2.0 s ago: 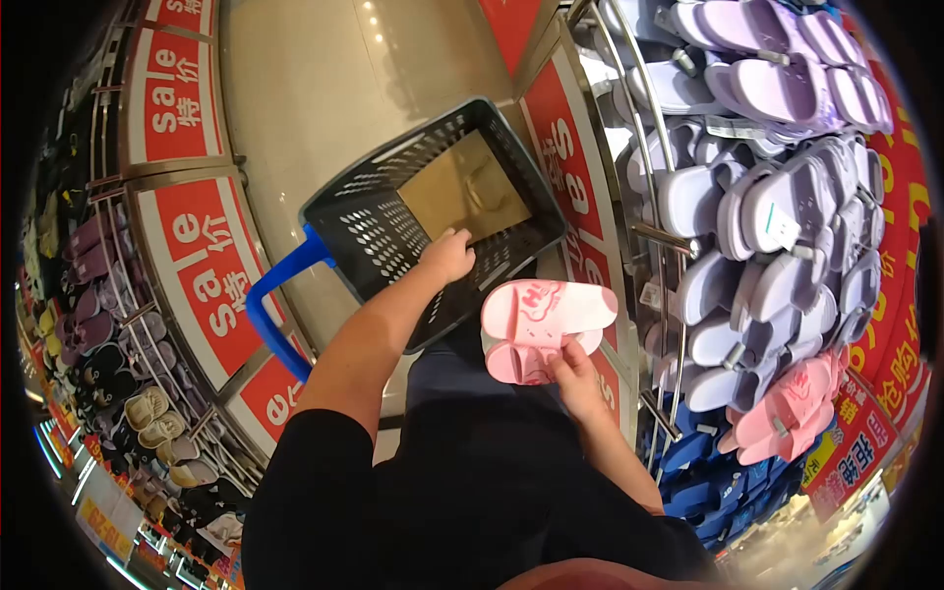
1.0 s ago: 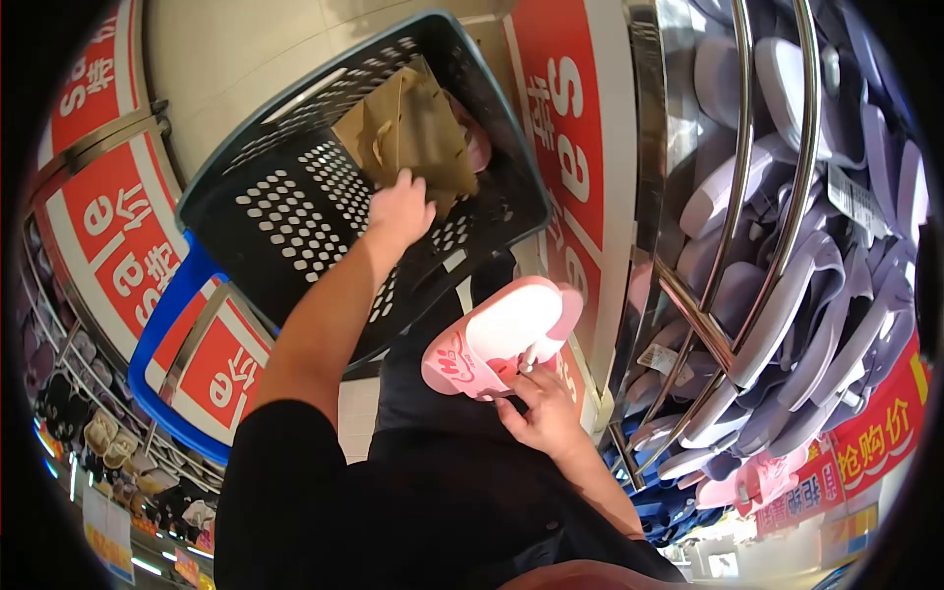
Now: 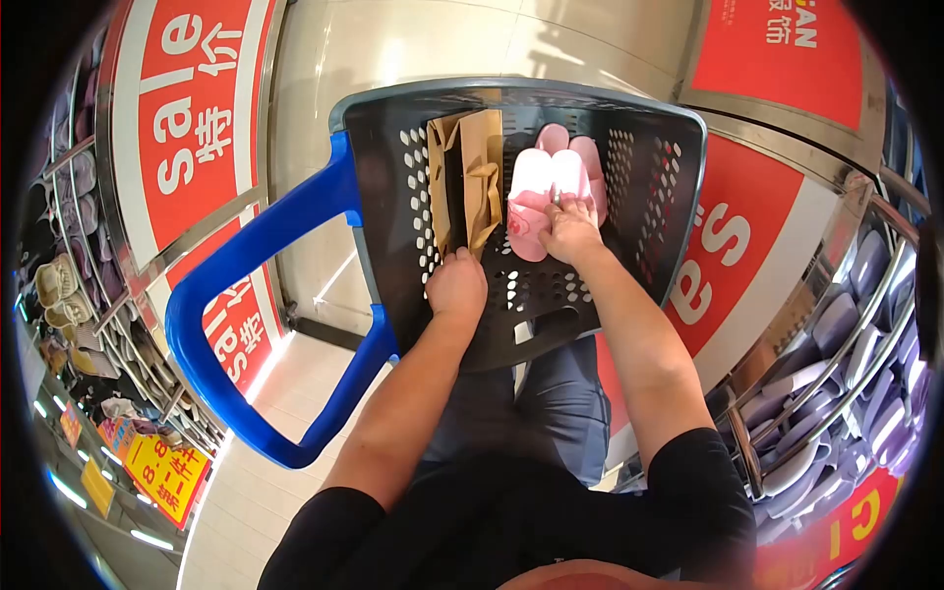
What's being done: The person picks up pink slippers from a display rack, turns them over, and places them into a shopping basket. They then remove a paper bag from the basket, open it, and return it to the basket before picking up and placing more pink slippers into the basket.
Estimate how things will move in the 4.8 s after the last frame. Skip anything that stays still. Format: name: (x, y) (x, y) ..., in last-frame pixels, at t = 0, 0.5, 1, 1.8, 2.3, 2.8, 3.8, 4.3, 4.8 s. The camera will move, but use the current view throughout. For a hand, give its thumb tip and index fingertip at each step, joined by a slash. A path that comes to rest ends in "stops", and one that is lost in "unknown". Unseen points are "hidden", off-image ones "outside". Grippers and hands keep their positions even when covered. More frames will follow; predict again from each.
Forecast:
black shopping basket with blue handle: (516, 221) (516, 221) (507, 220) (664, 426) outside outside stops
pair of light pink printed slippers: (549, 199) (541, 175) (512, 172) (540, 191) stops
pair of pink slippers with bear print: (697, 571) (697, 571) (697, 571) (697, 571) (697, 571) (691, 575) outside outside outside
left hand: (471, 259)/(462, 265) (465, 259)/(449, 252) (515, 356)/(502, 323) (490, 410)/(502, 369) (461, 452)/(467, 415) (590, 525)/(606, 497) outside outside unknown
right hand: (546, 233)/(550, 208) (525, 194)/(536, 178) (515, 227)/(515, 193) (560, 518)/(574, 501) (618, 572)/(637, 562) outside outside outside outside

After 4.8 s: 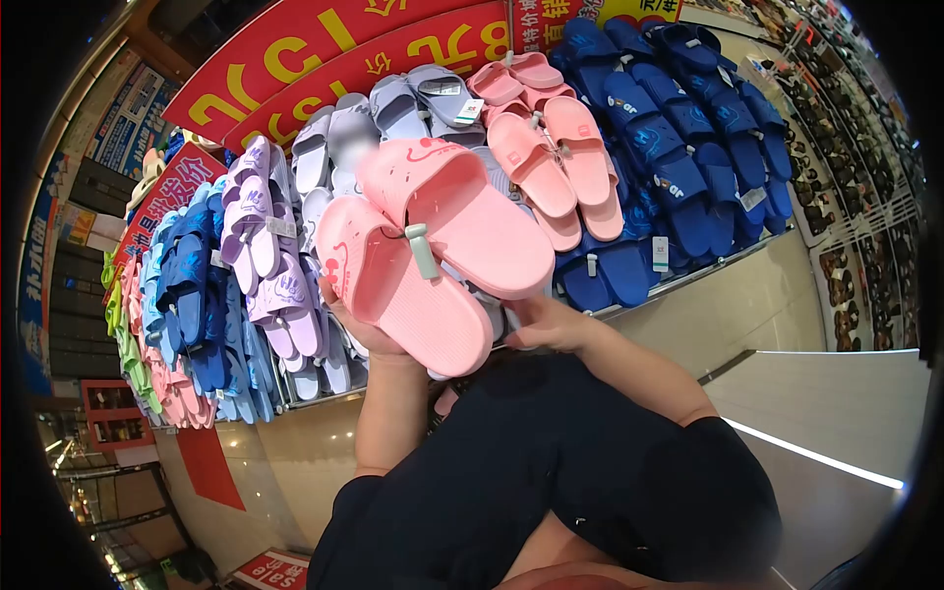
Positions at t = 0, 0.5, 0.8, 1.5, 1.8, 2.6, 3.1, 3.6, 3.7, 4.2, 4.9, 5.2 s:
pair of pink slippers with bear print: (428, 248) (383, 261) (368, 299) (377, 297) (374, 299) (437, 298) (436, 414) (468, 464) (455, 469) (455, 449) (449, 430) (450, 445)
left hand: (325, 276)/(372, 219) (290, 324)/(321, 246) (294, 363)/(307, 296) (298, 360)/(319, 291) (296, 378)/(322, 298) (460, 378)/(448, 361) (467, 449)/(454, 432) (470, 472)/(474, 477) (458, 478)/(460, 477) (453, 453)/(456, 449) (448, 432)/(448, 433) (468, 432)/(467, 429)
right hand: (507, 341)/(479, 273) (516, 356)/(506, 370) (535, 220)/(516, 287) (494, 298)/(486, 285) (503, 276)/(489, 228) (495, 321)/(477, 266) (477, 434)/(459, 392) (527, 291)/(502, 284) (511, 324)/(483, 314) (504, 347)/(475, 340) (516, 344)/(491, 332) (509, 345)/(478, 339)

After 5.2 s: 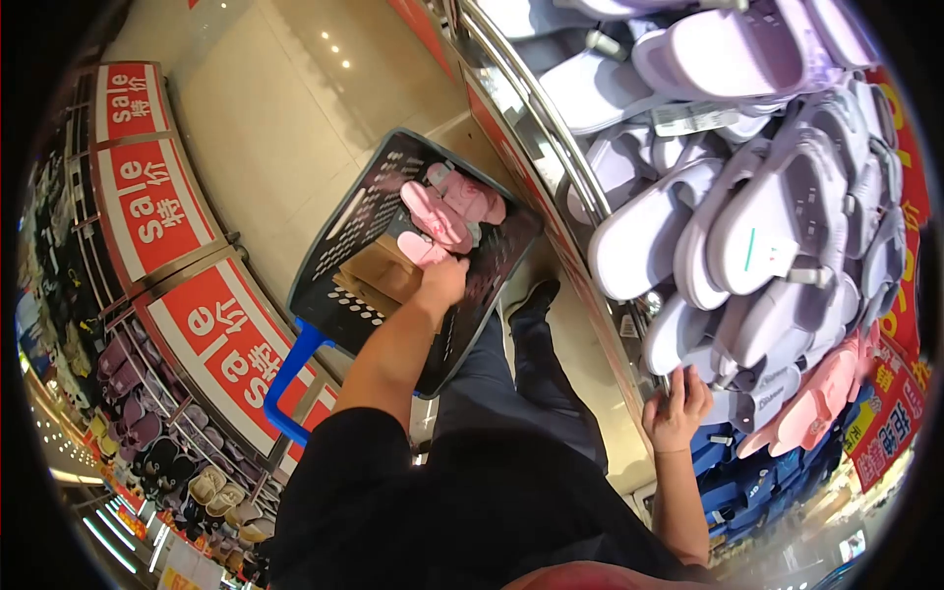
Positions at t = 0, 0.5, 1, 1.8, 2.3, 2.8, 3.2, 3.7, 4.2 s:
black shopping basket with blue handle: (413, 258) (408, 263) (393, 272) (399, 286) (404, 284) (417, 296) (419, 285) (434, 289) (426, 250)
left hand: (461, 275)/(461, 268) (385, 401)/(372, 383) (338, 444)/(332, 431) (390, 451)/(383, 443) (386, 445)/(378, 437) (393, 451)/(382, 440) (379, 429)/(372, 419) (383, 428)/(373, 416) (352, 391)/(340, 381)
right hand: (664, 397)/(678, 366) (666, 410)/(690, 385) (666, 422)/(694, 401) (666, 423)/(700, 406) (682, 424)/(703, 406) stops

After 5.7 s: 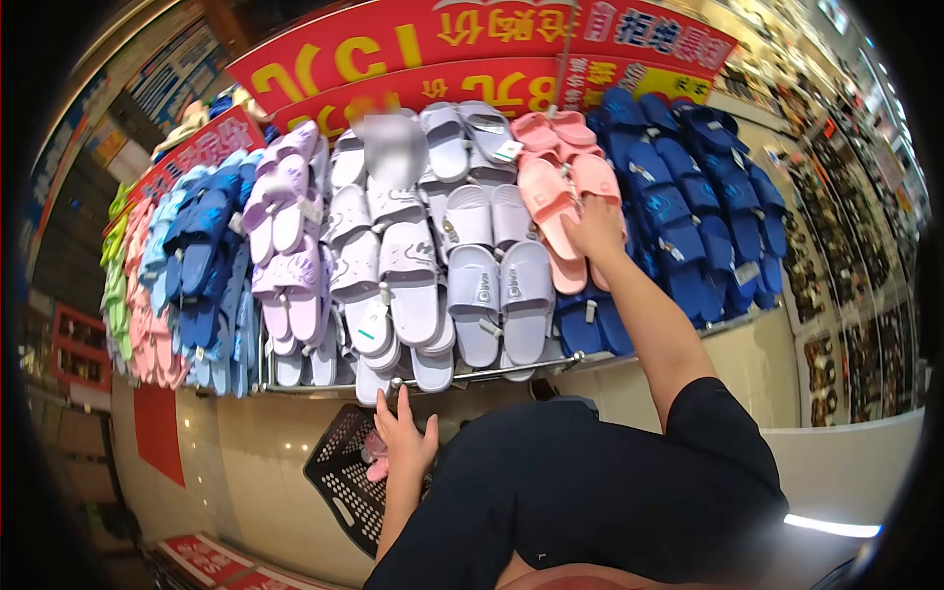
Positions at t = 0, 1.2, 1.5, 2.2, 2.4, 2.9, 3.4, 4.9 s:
pair of plain salmon-pink slippers: (572, 204) (471, 336) (508, 316) (484, 339) (486, 332) (484, 347) (483, 358) (381, 512)
left hand: (434, 420)/(401, 387) (507, 393)/(463, 334) (450, 372)/(416, 349) (452, 366)/(428, 354) (454, 387)/(458, 367) (430, 395)/(471, 373) (431, 405)/(391, 376) (381, 535)/(374, 530)
right hand: (566, 217)/(589, 205) (477, 323)/(450, 312) (519, 295)/(493, 275) (490, 312)/(459, 300) (503, 303)/(462, 300) (500, 327)/(460, 319) (502, 326)/(458, 332) (447, 408)/(420, 408)

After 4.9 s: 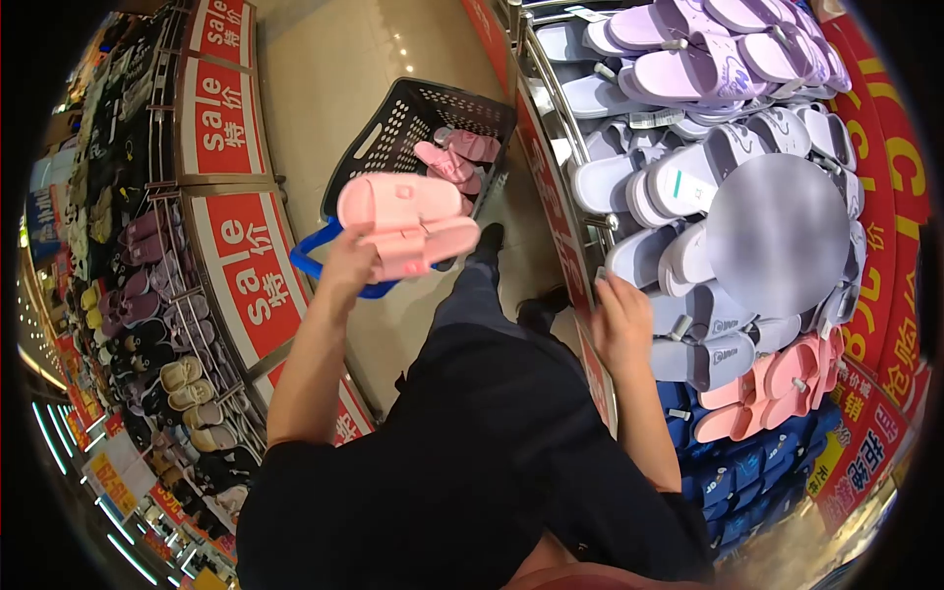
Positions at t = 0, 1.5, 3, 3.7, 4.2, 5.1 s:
black shopping basket with blue handle: (420, 159) (420, 159) (470, 189) (442, 176) (450, 184) (450, 184)
pair of plain salmon-pink slippers: (406, 224) (461, 174) (450, 172) stops
pair of pink slippers with bear print: (830, 358) hidden (831, 367) (838, 362) (852, 399) (667, 233)
left hand: (378, 245)/(377, 226) (462, 218)/(465, 216) (456, 284)/(447, 273) (464, 273)/(462, 264) (509, 243)/(511, 234) (659, 177)/(714, 185)
right hand: (600, 313)/(599, 283) (598, 325)/(613, 292) (830, 367)/(827, 377) (839, 371)/(828, 380) (864, 440)/(853, 443) (668, 377)/(696, 364)

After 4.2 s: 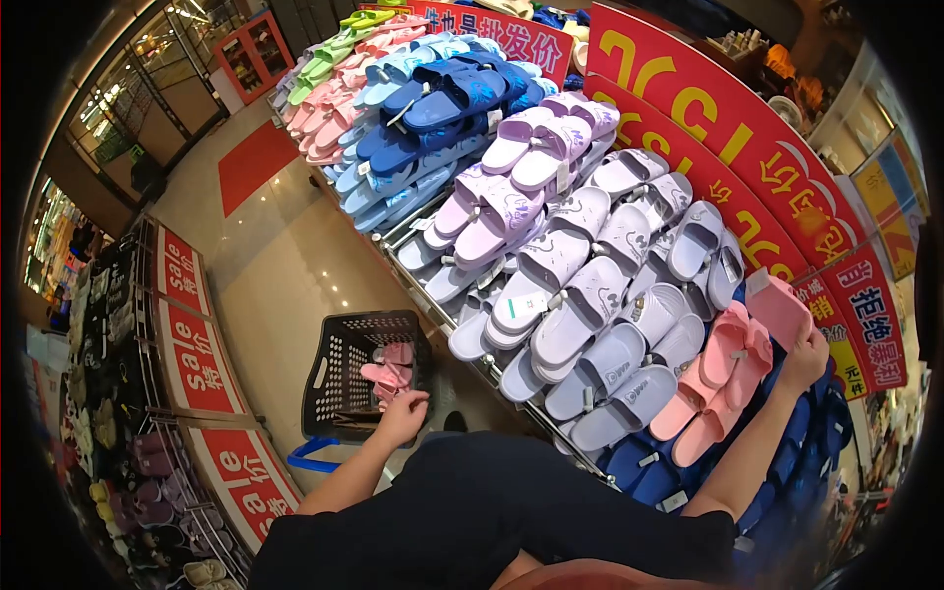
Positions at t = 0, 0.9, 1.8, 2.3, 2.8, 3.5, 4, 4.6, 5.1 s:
pair of pink slippers with bear print: (779, 310) (458, 341) (472, 363) (503, 365) (539, 343) (527, 343) (511, 334) (521, 336) (429, 382)
left hand: (425, 403)/(427, 398) (412, 317)/(459, 300) (441, 341)/(475, 331) (463, 359)/(489, 347) (441, 387)/(449, 371) (442, 400)/(457, 392) (462, 424)/(475, 416) (431, 394)/(445, 368) (398, 391)/(408, 357)
right hand: (805, 316)/(804, 329) (512, 415)/(517, 395) (491, 386)/(506, 343) (529, 357)/(528, 340) (562, 341)/(556, 328) (545, 340)/(547, 323) (542, 337)/(540, 326) (541, 341)/(545, 327) (449, 394)/(433, 374)

